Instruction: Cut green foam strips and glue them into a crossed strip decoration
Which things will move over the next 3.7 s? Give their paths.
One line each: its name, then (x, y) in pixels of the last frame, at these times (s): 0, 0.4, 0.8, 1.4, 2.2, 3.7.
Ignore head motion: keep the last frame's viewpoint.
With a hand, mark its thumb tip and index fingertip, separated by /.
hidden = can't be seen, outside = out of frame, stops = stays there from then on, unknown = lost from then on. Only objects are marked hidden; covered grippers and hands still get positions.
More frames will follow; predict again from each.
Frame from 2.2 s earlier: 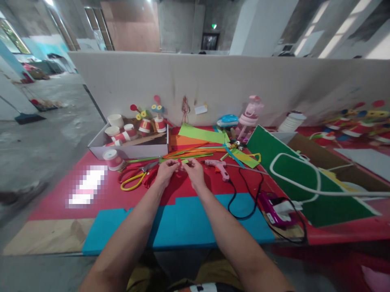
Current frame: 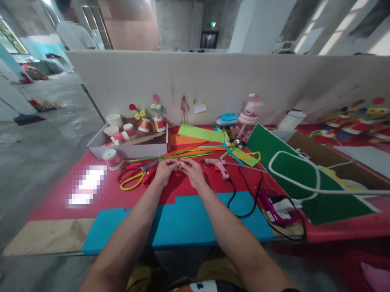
pink hot glue gun: (218, 165) (218, 165) (216, 160) (212, 157) (206, 152) (196, 162)
right hand: (181, 162)/(181, 161) (180, 163)/(181, 162) (208, 162)/(207, 159) unknown

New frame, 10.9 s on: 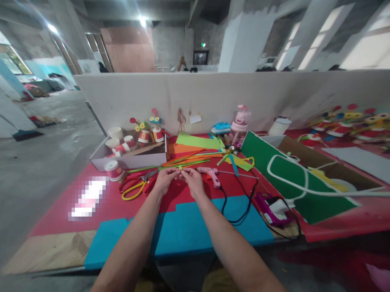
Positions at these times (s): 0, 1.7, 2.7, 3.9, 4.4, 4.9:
small green foam strip: (180, 169) (177, 166) (173, 165) (174, 165) (172, 164) (172, 163)
pink hot glue gun: (210, 174) hidden (194, 167) (192, 167) (197, 166) (207, 172)
left hand: (181, 172)/(180, 171) (178, 169)/(177, 171) (174, 167)/(173, 169) stops

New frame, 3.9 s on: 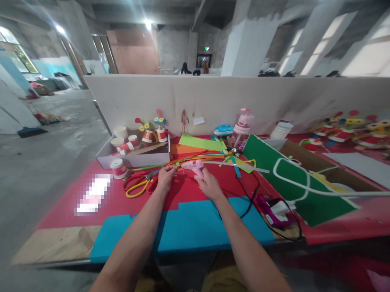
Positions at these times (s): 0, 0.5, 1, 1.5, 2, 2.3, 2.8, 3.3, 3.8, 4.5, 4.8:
small green foam strip: (178, 165) (176, 163) (176, 162) (179, 164) (181, 165) (182, 165) (182, 166) (184, 169) stops
pink hot glue gun: (196, 167) (200, 166) (210, 173) stops
left hand: (179, 167)/(177, 168) (178, 165)/(176, 167) (177, 165)/(176, 167) (179, 167)/(179, 168) (183, 168)/(182, 169) (183, 168)/(182, 169) (183, 170)/(181, 167) (183, 170)/(183, 168) (181, 171)/(186, 169) stops
right hand: (196, 176)/(197, 167) (199, 174)/(200, 168) (210, 174)/(214, 175) (180, 169)/(180, 167) (183, 169)/(184, 167) (184, 168)/(185, 167) (184, 169)/(185, 170) (184, 169)/(186, 170) (186, 169)/(188, 170) (190, 166)/(189, 169) (186, 169)/(188, 169)

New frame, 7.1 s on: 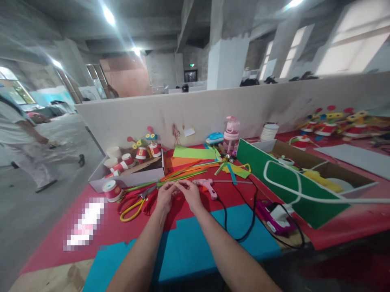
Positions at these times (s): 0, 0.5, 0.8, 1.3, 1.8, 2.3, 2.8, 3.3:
yellow-handled scissors: (136, 205) (136, 205) (136, 205) (137, 202) (151, 213) (162, 209) stops
left hand: (177, 184)/(176, 184) (178, 184)/(178, 185) (141, 196)/(142, 194) (132, 205)/(129, 200) (148, 218)/(145, 216) (158, 213)/(155, 210) stops

